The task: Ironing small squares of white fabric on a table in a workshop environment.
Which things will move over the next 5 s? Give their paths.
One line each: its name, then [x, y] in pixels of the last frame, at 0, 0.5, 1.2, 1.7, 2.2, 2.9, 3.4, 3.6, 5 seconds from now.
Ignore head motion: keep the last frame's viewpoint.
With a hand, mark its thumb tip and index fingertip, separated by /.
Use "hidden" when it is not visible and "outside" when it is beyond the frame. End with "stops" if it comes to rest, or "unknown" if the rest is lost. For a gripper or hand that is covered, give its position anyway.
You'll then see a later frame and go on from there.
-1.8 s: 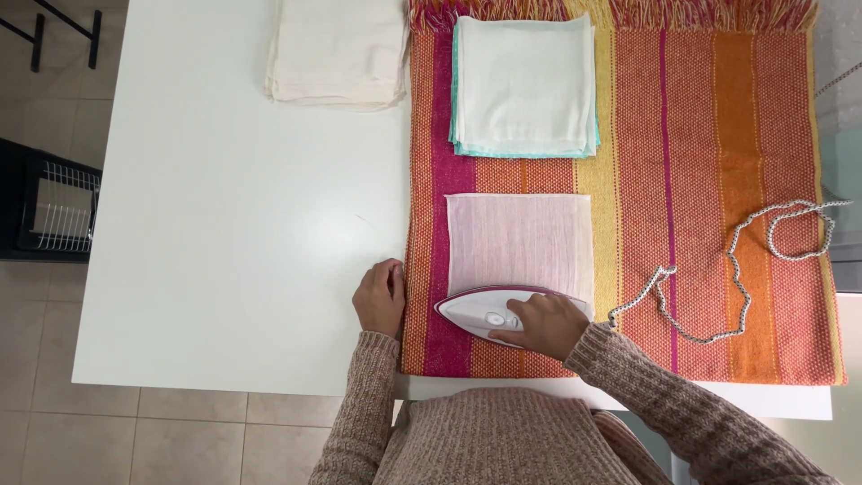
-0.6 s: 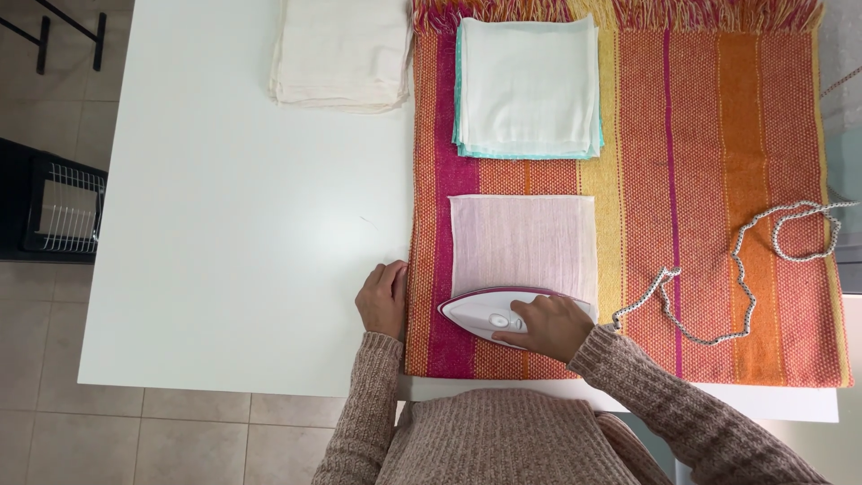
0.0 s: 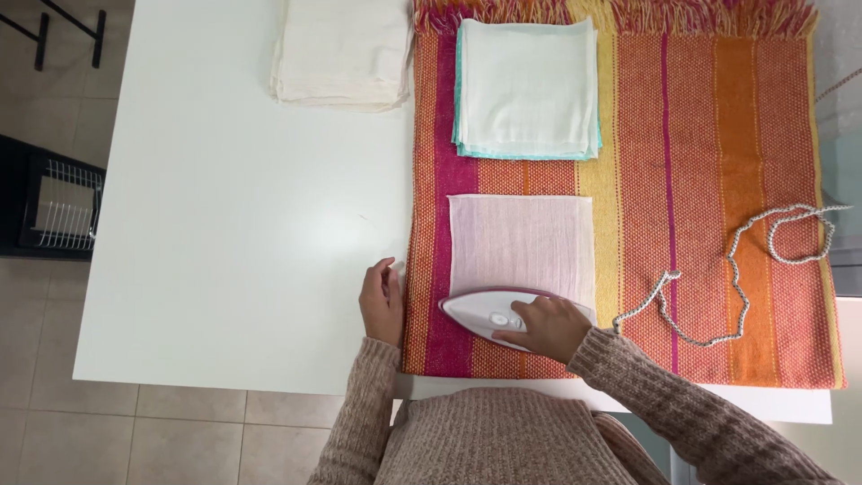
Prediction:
white and maroon iron: [512, 319] [555, 330] [608, 337] [665, 331] [660, 292] stops
white fabric square: [521, 253] [521, 253] [521, 253] [521, 253] [521, 253] [511, 244] [511, 88] [520, 69] [517, 32]
left hand: [393, 270]/[394, 258] [458, 335]/[455, 305] [458, 336]/[457, 307] [455, 335]/[458, 310] [445, 203]/[447, 189] [456, 207]/[449, 197] [441, 53]/[435, 43] [451, 39]/[447, 28] outside
right hand: [497, 334]/[517, 313] [547, 344]/[566, 322] [598, 345]/[618, 334] [656, 321]/[677, 318] [610, 221]/[612, 217] [561, 199]/[564, 187] [591, 62]/[595, 50] [602, 32]/[603, 25] [547, 95]/[551, 91]

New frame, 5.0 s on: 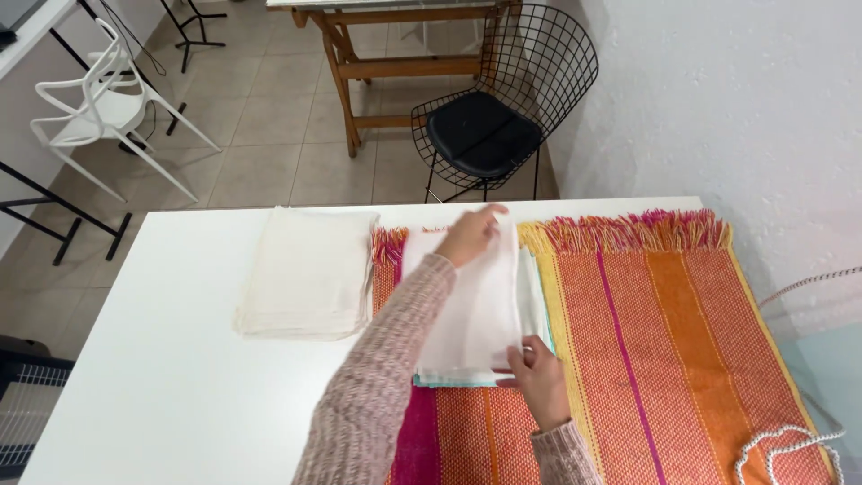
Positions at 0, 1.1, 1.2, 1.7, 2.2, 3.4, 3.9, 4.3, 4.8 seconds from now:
white fabric square: [471, 299] [477, 312] [479, 308] [478, 312] [481, 329] outside outside outside outside
left hand: [495, 229]/[510, 208] [403, 346]/[418, 324] [415, 354]/[430, 345] [425, 365]/[430, 362] [415, 373]/[422, 367] [398, 455]/[401, 440] [424, 429]/[419, 425] [450, 481]/[452, 473] outside/[449, 484]
right hand: [508, 353]/[513, 344] [540, 355]/[527, 335] [545, 358]/[525, 344] [541, 349]/[533, 338] [555, 374]/[547, 359] [536, 459]/[540, 449] [528, 422]/[534, 419] [463, 462]/[471, 459] outside

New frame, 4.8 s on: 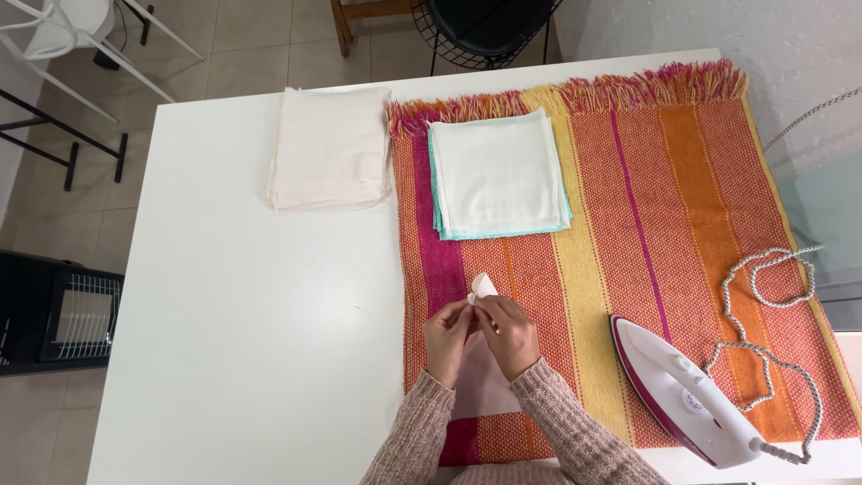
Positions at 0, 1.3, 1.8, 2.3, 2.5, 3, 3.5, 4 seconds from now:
white fabric square: [483, 366] [506, 360] [509, 372] [511, 376] [510, 373] [507, 372] [504, 363] [509, 340]
left hand: [472, 309]/[475, 301] [450, 393]/[459, 388] [461, 404]/[460, 392] [460, 370]/[458, 353] [457, 365]/[447, 340] [462, 361]/[444, 341] [460, 347]/[452, 339] [499, 276]/[498, 255]
right hand: [480, 310]/[478, 305] [580, 381]/[574, 374] [575, 392]/[583, 376] [568, 364]/[565, 345] [562, 357]/[569, 332] [552, 353]/[555, 332] [554, 347]/[556, 333] [545, 381]/[542, 355]

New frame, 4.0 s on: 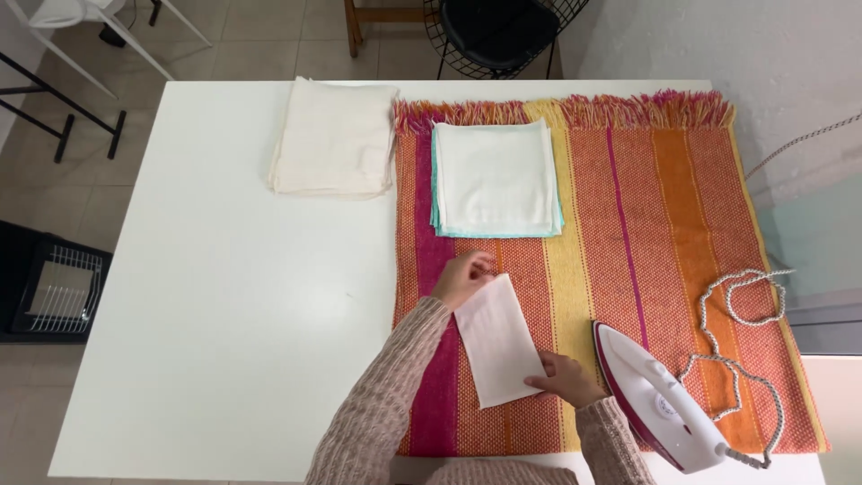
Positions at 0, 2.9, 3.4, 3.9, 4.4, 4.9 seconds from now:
white fabric square: [498, 341] [285, 286] stops
white fabric square: [335, 137] [335, 137] [335, 137] [361, 141] [485, 296] [549, 301]
left hand: [491, 279]/[491, 259] [384, 245]/[388, 245] [365, 181]/[372, 172] [338, 124]/[339, 127] [507, 322]/[505, 302] [470, 291]/[473, 283]
right hand: [530, 384]/[528, 359] [430, 294]/[422, 274] unknown

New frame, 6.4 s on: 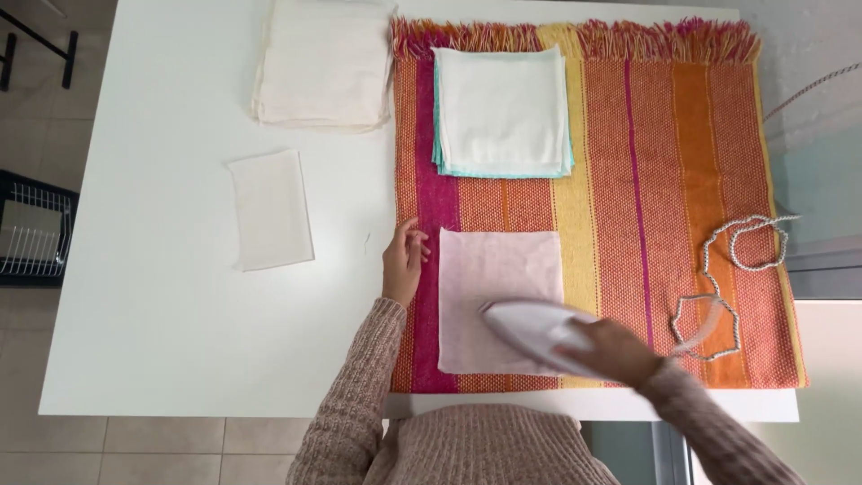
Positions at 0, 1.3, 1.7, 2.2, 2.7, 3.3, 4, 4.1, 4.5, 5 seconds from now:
white and maroon iron: [555, 337] [503, 289] [555, 272] [553, 281] [649, 246] stops
left hand: [421, 237]/[419, 218] [397, 237]/[402, 231] [398, 240]/[405, 232] [437, 237]/[427, 220] [447, 246]/[442, 226] [440, 229]/[442, 224] [434, 237]/[442, 234] [433, 237]/[443, 232] [429, 241]/[445, 231] [426, 241]/[445, 231]
right hand: [559, 353]/[563, 338] [486, 289]/[505, 270] [544, 261]/[569, 256] [540, 277]/[562, 268] [587, 217]/[604, 192] [491, 233]/[493, 225] [560, 234]/[556, 234] [562, 237]/[556, 232] [574, 249]/[559, 230] [578, 248]/[560, 227]

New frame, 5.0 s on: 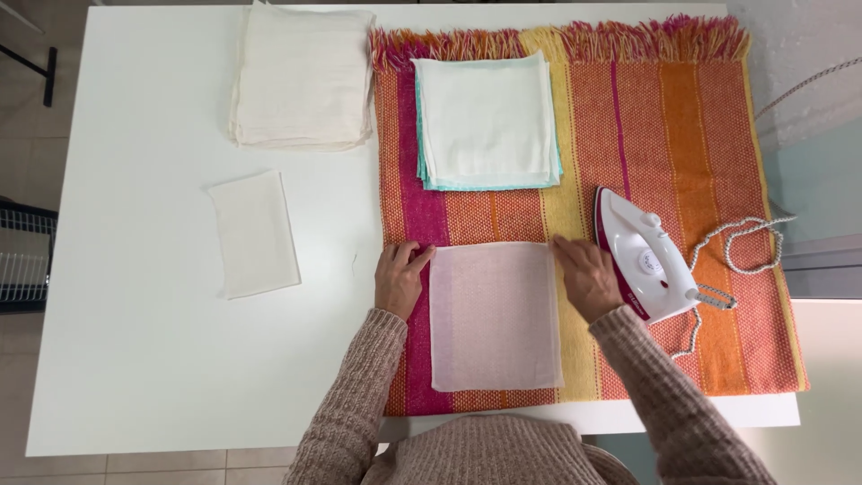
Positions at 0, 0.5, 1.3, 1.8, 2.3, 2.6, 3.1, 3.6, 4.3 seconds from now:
white and maroon iron: [644, 256] [632, 249] [625, 245] [616, 238] [602, 242] [586, 234] [563, 231] [528, 232] [487, 229]
left hand: [417, 258]/[435, 247] [468, 247]/[467, 232] [533, 242]/[541, 233] [523, 249]/[537, 237] [504, 236]/[507, 228] [501, 238]/[503, 236] [446, 239]/[448, 237] [429, 241]/[432, 238] [408, 245]/[418, 237]
right hand: [572, 259]/[552, 239] [630, 225]/[657, 188] [615, 235]/[634, 225] [621, 247]/[632, 223] [605, 246]/[614, 225] [591, 243]/[600, 221] [566, 239]/[578, 221] [527, 237]/[542, 223] [477, 237]/[490, 217]

